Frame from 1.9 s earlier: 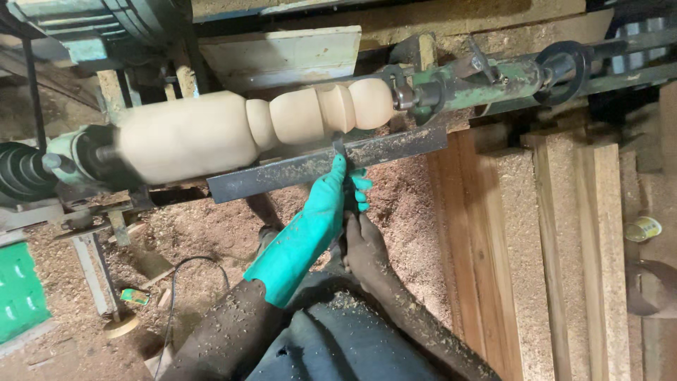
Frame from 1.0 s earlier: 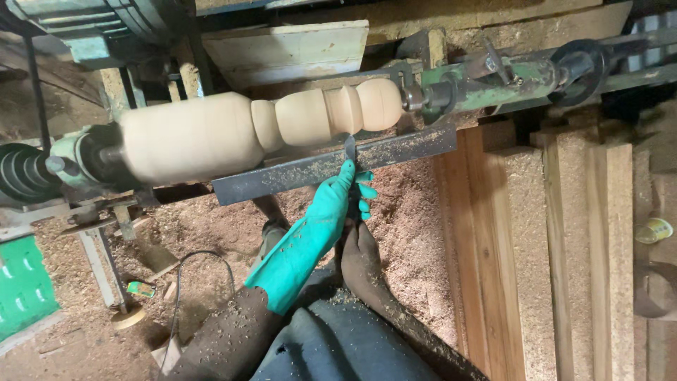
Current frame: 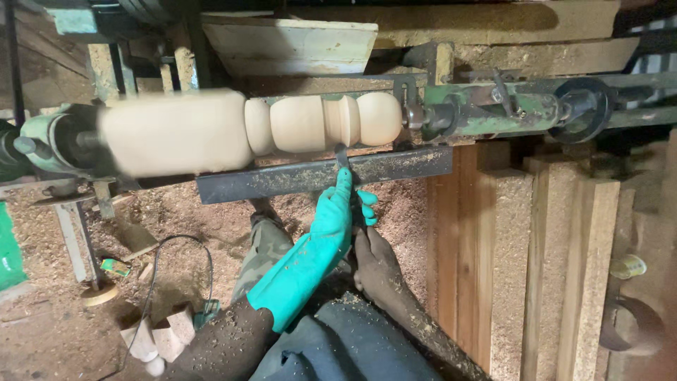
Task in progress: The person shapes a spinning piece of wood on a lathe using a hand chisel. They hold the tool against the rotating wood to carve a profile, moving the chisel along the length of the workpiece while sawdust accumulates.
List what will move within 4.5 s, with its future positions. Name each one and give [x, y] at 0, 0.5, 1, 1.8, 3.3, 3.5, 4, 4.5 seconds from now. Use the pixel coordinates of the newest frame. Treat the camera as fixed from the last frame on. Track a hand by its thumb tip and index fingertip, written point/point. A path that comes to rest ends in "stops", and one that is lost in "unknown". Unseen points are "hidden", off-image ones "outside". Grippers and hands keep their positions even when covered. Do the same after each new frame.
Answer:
metal turning chisel: [354, 207] [364, 213] [357, 215] [353, 212] [368, 217] [356, 216] [346, 215] [348, 216]
right hand: [360, 231]/[350, 232] [369, 226]/[367, 239] [364, 234]/[360, 247] [356, 238]/[346, 247] [372, 234]/[367, 252] [356, 235]/[349, 249] [341, 240]/[330, 246] [349, 236]/[338, 249]

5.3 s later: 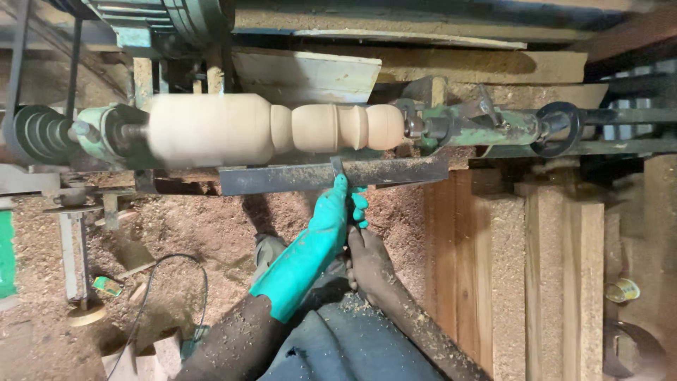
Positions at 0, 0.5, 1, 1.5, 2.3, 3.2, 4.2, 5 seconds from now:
metal turning chisel: [350, 214] [364, 215] [342, 216] [365, 215] [362, 215] [362, 216] [359, 215] [352, 216]
right hand: [352, 228]/[343, 245] [367, 224]/[367, 242] [341, 230]/[331, 245] [368, 225]/[365, 241] [369, 228]/[362, 242] [364, 227]/[361, 244] [363, 227]/[366, 248] [356, 227]/[353, 252]

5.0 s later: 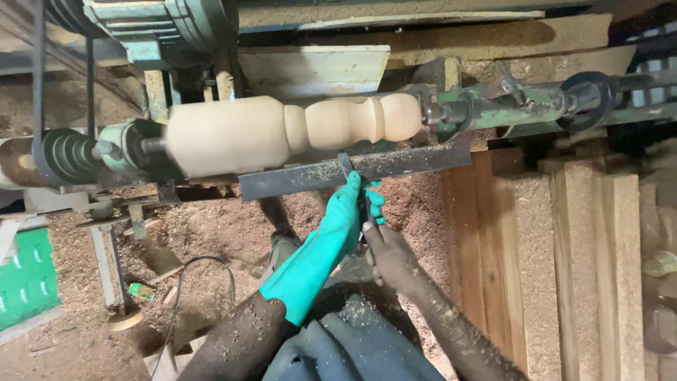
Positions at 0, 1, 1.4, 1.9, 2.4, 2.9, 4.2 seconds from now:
metal turning chisel: [363, 212] [370, 212] [353, 215] [371, 209] [365, 213] [415, 207] [419, 203]
left hand: [353, 174]/[376, 186] [353, 171]/[375, 186] [354, 173]/[376, 194] [354, 169]/[374, 182] [368, 178]/[387, 195] [406, 175]/[425, 180] [406, 165]/[427, 184]
right hand: [368, 224]/[367, 248] [375, 221]/[373, 240] [351, 228]/[345, 244] [375, 220]/[372, 237] [361, 234]/[355, 244] [425, 229]/[415, 233] [425, 217]/[416, 227]

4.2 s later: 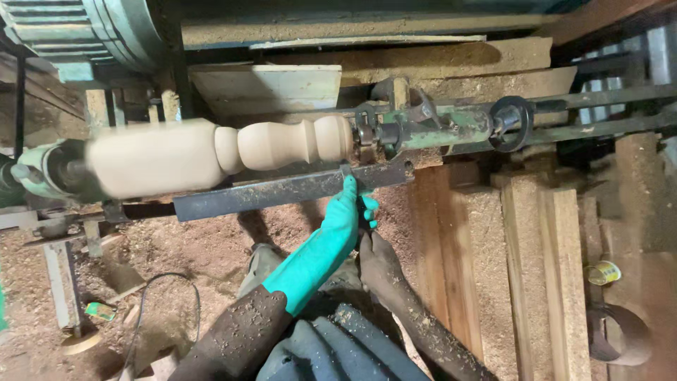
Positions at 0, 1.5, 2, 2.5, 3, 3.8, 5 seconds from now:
metal turning chisel: [360, 217] [357, 217] [375, 218] [366, 211] [354, 213] [381, 208] [364, 212]
left hand: [348, 179]/[369, 198] [347, 177]/[366, 202] [347, 174]/[376, 193] [345, 173]/[370, 195] [354, 175]/[373, 193] [352, 172]/[381, 188] [354, 175]/[376, 193]
right hand: [363, 232]/[356, 242] [361, 233]/[357, 243] [378, 223]/[379, 239] [371, 224]/[367, 235] [352, 230]/[345, 240] [384, 219]/[385, 234] [370, 228]/[361, 240]

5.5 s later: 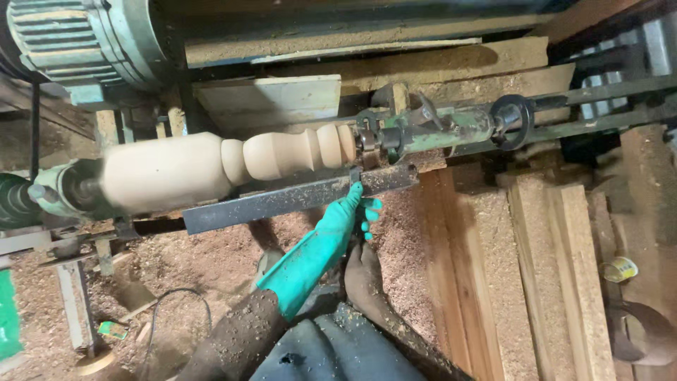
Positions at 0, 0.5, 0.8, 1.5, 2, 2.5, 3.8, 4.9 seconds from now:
left hand: [356, 186]/[377, 208] [346, 185]/[364, 204] [341, 186]/[364, 204] [323, 192]/[350, 207] [325, 190]/[350, 206] [325, 190]/[350, 208] [348, 185]/[372, 203] [349, 180]/[374, 199]
right hand: [356, 243]/[356, 242] [362, 238]/[354, 253] [366, 236]/[364, 252] [357, 239]/[354, 245] [353, 234]/[353, 255] [354, 237]/[351, 252] [370, 233]/[364, 245] [365, 231]/[356, 245]

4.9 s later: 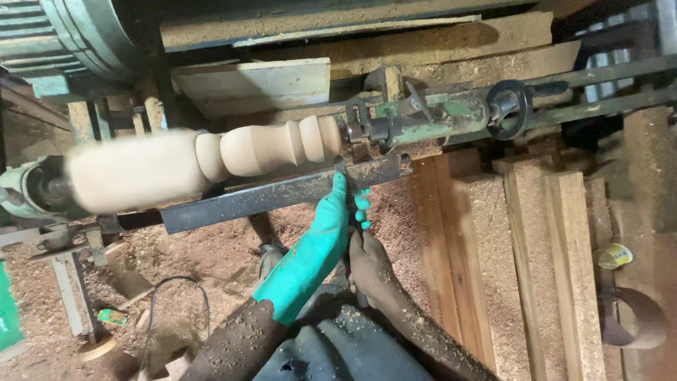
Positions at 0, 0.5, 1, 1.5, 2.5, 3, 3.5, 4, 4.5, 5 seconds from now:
metal turning chisel: [351, 217] [364, 216] [338, 215] [341, 216] [336, 216] [338, 218] [340, 216] [348, 215] [352, 217] [338, 215]
left hand: [338, 176]/[364, 195] [335, 176]/[366, 192] [329, 176]/[358, 198] [326, 178]/[351, 192] [314, 184]/[341, 202] [322, 182]/[348, 202] [331, 181]/[359, 201] stops
right hand: [354, 232]/[345, 245] [371, 225]/[369, 236] [340, 233]/[328, 252] [348, 229]/[338, 240] [346, 234]/[347, 239] [346, 240]/[346, 245] [341, 245]/[341, 246] [355, 240]/[353, 246] [357, 232]/[355, 240] [333, 248]/[333, 239]

